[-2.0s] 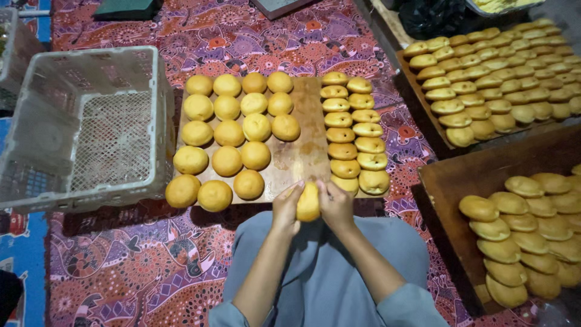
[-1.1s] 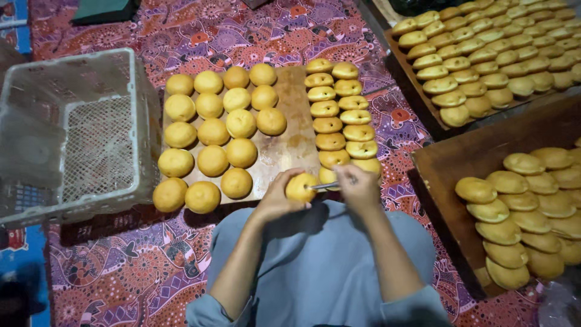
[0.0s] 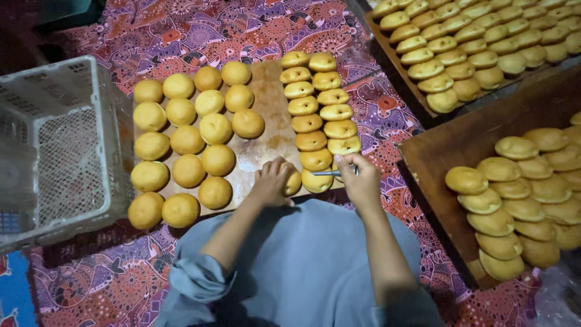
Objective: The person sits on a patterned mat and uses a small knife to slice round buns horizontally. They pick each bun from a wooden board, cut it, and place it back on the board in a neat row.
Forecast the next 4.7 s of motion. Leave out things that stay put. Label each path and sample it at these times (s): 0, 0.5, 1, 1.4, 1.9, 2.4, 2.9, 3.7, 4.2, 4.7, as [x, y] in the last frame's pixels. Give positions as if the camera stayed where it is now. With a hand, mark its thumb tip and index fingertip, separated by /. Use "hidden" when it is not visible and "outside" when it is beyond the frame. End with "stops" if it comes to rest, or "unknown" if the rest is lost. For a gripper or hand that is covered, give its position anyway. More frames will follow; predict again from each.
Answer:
small metal knife: [330, 173] [317, 157] [289, 169] [268, 193] hidden hidden hidden [296, 176] [331, 162] [331, 154]
round golden bun: [248, 124] [249, 122] [247, 166] [244, 185] [253, 208] [262, 198] [264, 199] [269, 183] [270, 166] [280, 160]
left hand: [288, 206]/[291, 170] [256, 127]/[233, 110] [225, 152]/[231, 146] [229, 165]/[241, 162] [253, 175]/[265, 177] [252, 177]/[263, 174] [251, 180]/[264, 176] [284, 197]/[263, 162] [267, 174]/[273, 150] [268, 147]/[275, 138]
right hand: [338, 158]/[340, 164] [322, 159]/[324, 157] [292, 171]/[296, 169] [274, 188]/[281, 191] [261, 194]/[269, 202] [273, 179]/[279, 188] [274, 177]/[279, 187] [286, 166]/[291, 174] [349, 148]/[342, 159] [346, 141]/[340, 155]

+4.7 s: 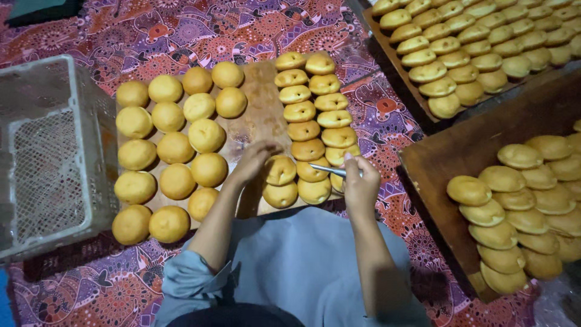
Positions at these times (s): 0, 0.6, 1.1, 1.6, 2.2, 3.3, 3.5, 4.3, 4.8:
small metal knife: [332, 170] [326, 169] [322, 173] [294, 204] [288, 225] hidden hidden [335, 180] [327, 175]
round golden bun: [231, 102] [235, 102] [260, 120] [256, 203] [266, 219] [271, 223] [272, 227] [267, 156] [273, 149]
left hand: [266, 156]/[274, 146] [242, 109]/[216, 94] [269, 131]/[247, 110] [239, 187]/[246, 178] [258, 200]/[266, 194] [268, 201]/[276, 195] [267, 202]/[273, 197] [269, 170]/[267, 142] [267, 149]/[278, 133]
right hand: [348, 156]/[342, 170] [341, 155]/[335, 169] [335, 159]/[333, 167] [293, 202]/[298, 203] [289, 210]/[294, 220] [279, 203]/[283, 209] [274, 208]/[280, 216] [356, 166]/[347, 179] [346, 160]/[339, 175]

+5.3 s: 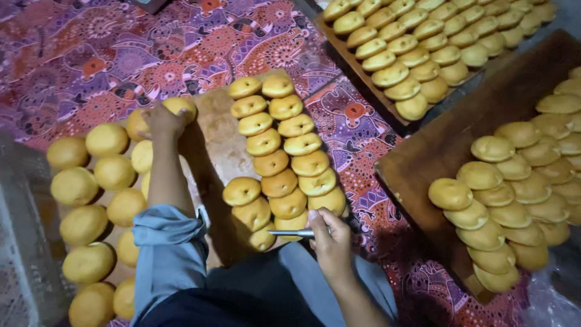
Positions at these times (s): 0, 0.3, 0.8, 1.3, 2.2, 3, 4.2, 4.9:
small metal knife: [294, 233] [291, 222] [253, 233] [237, 290] hidden hidden [276, 254] [294, 231]
round golden bun: [180, 110] [202, 120] [202, 257] [199, 290] [218, 324] [228, 309] [231, 261] [230, 177]
left hand: [187, 112]/[152, 101] [219, 122]/[180, 104] [189, 250]/[192, 229] [182, 269]/[190, 247] [224, 269]/[234, 257] [225, 264]/[234, 251] [248, 268]/[234, 230] [219, 182]/[220, 160]
right hand: [313, 212]/[309, 229] [307, 204]/[303, 219] [255, 233]/[257, 232] [239, 287]/[246, 285] [224, 298]/[240, 306] [235, 281]/[246, 287] [286, 236]/[288, 241] [307, 213]/[306, 227]

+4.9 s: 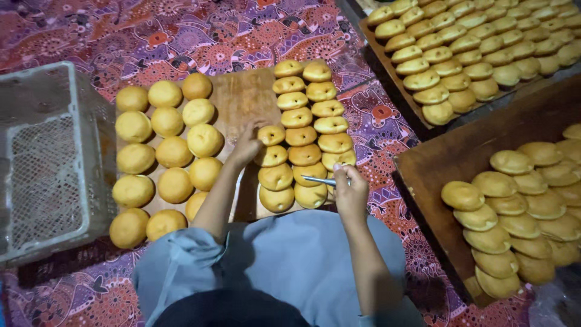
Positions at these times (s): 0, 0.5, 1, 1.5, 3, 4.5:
small metal knife: [322, 181] [301, 176] [259, 212] [266, 215] [267, 237] [310, 194]
round golden bun: hidden [210, 204] [209, 212] [217, 218] [243, 251] [242, 205]
left hand: [258, 141]/[264, 122] [209, 203]/[187, 204] [210, 207]/[199, 199] [208, 205]/[212, 199] [249, 211]/[260, 208] [251, 223]/[258, 189]
right hand: [337, 167]/[333, 179] [304, 177]/[303, 177] [265, 214]/[264, 211] [270, 217]/[267, 214] [264, 223]/[270, 234] [325, 177]/[325, 185]

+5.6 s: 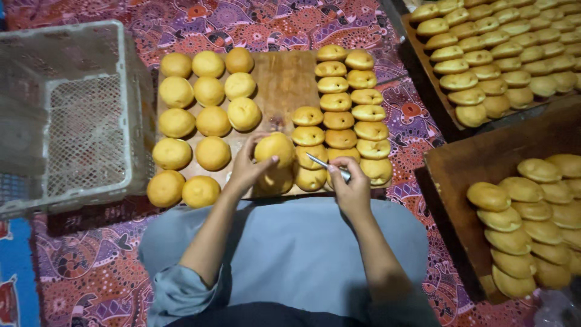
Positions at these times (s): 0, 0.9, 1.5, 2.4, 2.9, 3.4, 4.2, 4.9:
small metal knife: [328, 166] [321, 184] [316, 197] [316, 189] [324, 181] [372, 214] [380, 166] [350, 149]
round golden bun: [274, 151] [288, 203] [297, 200] [292, 200] [305, 197] [347, 217] [296, 101] [310, 111]
left hand: [275, 158]/[264, 133] [298, 184]/[298, 177] [294, 179]/[300, 176] [287, 174]/[294, 171] [318, 222]/[305, 176] [350, 237]/[350, 196] [298, 108]/[293, 94] [252, 92]/[247, 96]
right hand: [331, 167]/[333, 165] [302, 191]/[307, 196] [321, 184]/[323, 193] [299, 177]/[303, 190] [314, 169]/[320, 180] [386, 196]/[385, 205] [406, 153]/[399, 165] [373, 135]/[365, 147]

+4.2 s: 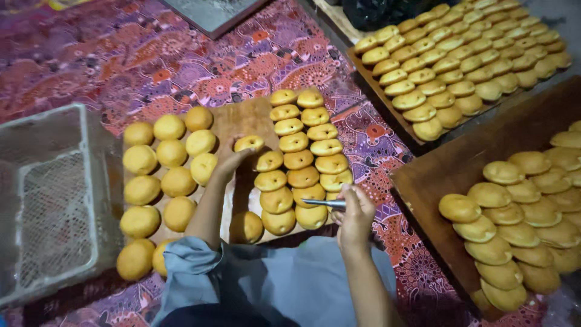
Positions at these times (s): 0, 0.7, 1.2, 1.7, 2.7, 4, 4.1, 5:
small metal knife: [325, 203] [298, 188] [289, 188] [278, 222] hidden hidden hidden [292, 232]
round golden bun: [249, 144] [265, 153] stops
round pale yellow bun: [203, 168] [196, 170] [224, 166] [234, 216] [259, 240] [269, 235] [266, 233] [265, 232]
left hand: [253, 151]/[247, 138] [207, 142]/[203, 146] [230, 167]/[210, 155] [214, 203]/[226, 187] [262, 219]/[270, 206] [269, 217]/[274, 200] [265, 215]/[269, 199] [284, 253]/[268, 206]
right hand: [347, 186]/[342, 199] [317, 172]/[312, 184] [301, 177]/[300, 187] [283, 225]/[287, 221] [274, 228]/[281, 235] [287, 215]/[288, 218] [284, 212]/[286, 217] [303, 219]/[306, 221]

